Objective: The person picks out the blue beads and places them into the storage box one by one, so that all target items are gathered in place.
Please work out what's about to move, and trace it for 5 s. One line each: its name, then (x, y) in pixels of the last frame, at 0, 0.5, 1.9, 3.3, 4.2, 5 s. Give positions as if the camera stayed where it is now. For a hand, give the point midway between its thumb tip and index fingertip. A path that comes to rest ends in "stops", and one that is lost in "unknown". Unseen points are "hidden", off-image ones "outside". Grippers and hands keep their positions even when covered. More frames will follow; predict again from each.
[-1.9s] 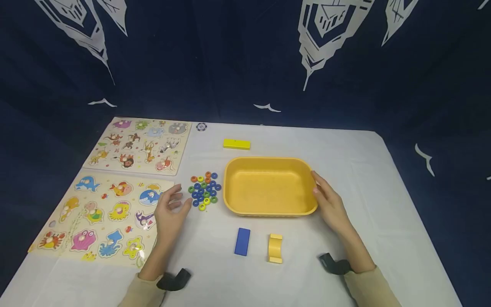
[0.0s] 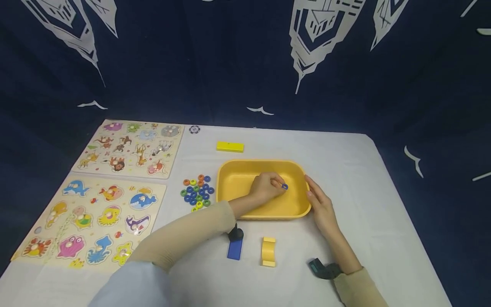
blue bead: (187, 199) (187, 199) (187, 198) (277, 184) stops
left hand: (290, 187) (288, 188) (192, 198) (281, 185) (254, 182) (194, 194)

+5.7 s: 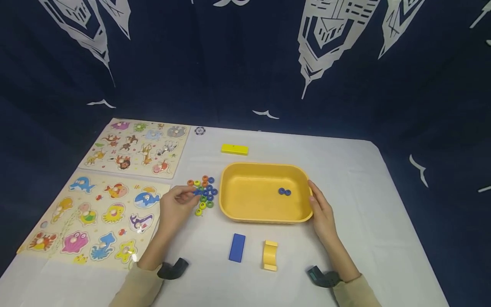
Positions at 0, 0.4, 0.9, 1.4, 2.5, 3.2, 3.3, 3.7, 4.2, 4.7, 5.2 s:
blue bead: (197, 193) (255, 179) (279, 192) (284, 187) stops
blue bead: (198, 195) (198, 195) (198, 195) (198, 195) (198, 195) (199, 194) (197, 191) (249, 178) (273, 185) (276, 188) (276, 188)
left hand: (206, 191) (260, 181) (285, 194) (288, 192) (201, 185) (203, 194) (204, 191) (253, 180) (278, 185) (282, 183) (222, 178)

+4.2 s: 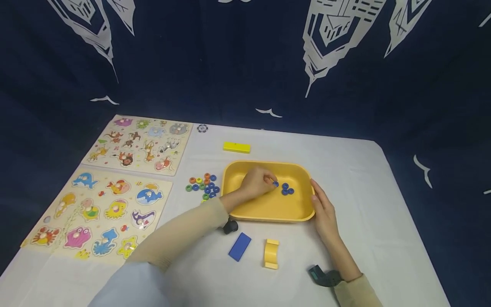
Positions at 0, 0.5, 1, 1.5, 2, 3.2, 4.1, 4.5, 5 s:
blue bead: (196, 187) (196, 187) (196, 187) (196, 187) (195, 186) (277, 192) stops
left hand: (281, 185) (285, 182) (224, 176) (198, 183) (201, 186) (282, 192) (223, 177) (211, 184) (214, 189)

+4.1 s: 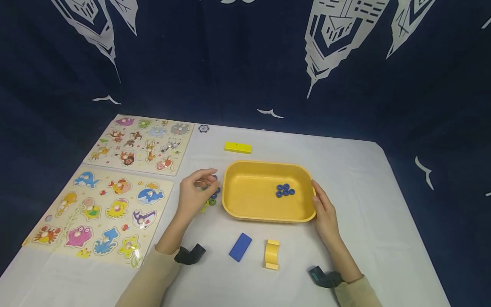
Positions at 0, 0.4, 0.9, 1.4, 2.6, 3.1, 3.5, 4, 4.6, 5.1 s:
blue bead: (209, 191) (209, 191) (209, 191) (210, 190) (265, 179) (273, 188) stops
blue bead: (214, 196) (214, 196) (214, 196) (214, 196) (214, 196) (214, 196) (214, 196) (214, 196) (216, 195) (227, 172)
left hand: (225, 177) (212, 184) (215, 189) (214, 189) (270, 180) (278, 188) (270, 179) (220, 178) (223, 195) (234, 175)

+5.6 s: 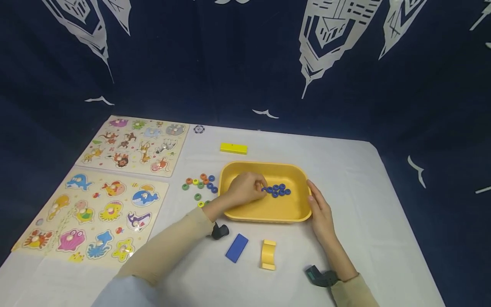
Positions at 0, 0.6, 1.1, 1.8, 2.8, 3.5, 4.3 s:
blue bead: (265, 189) (270, 194) (270, 213) stops
blue bead: (214, 189) (214, 189) (214, 189) (214, 189) (245, 178) (269, 193) (268, 195)
left hand: (272, 190) (276, 192) (234, 172) (217, 185) (250, 179) (274, 193) (222, 176)

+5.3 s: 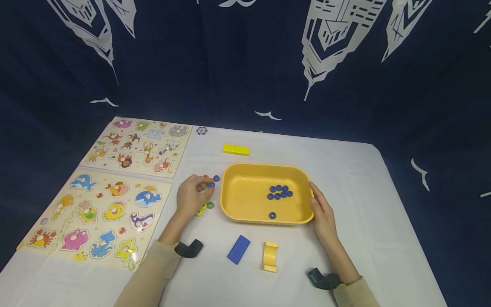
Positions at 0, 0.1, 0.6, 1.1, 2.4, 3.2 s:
blue bead: (211, 184) (217, 179) (263, 180) (267, 189) stops
blue bead: (216, 178) (216, 178) (216, 178) (216, 178) (216, 178) (248, 172)
left hand: (218, 185) (224, 181) (269, 182) (272, 188) (222, 175) (254, 174)

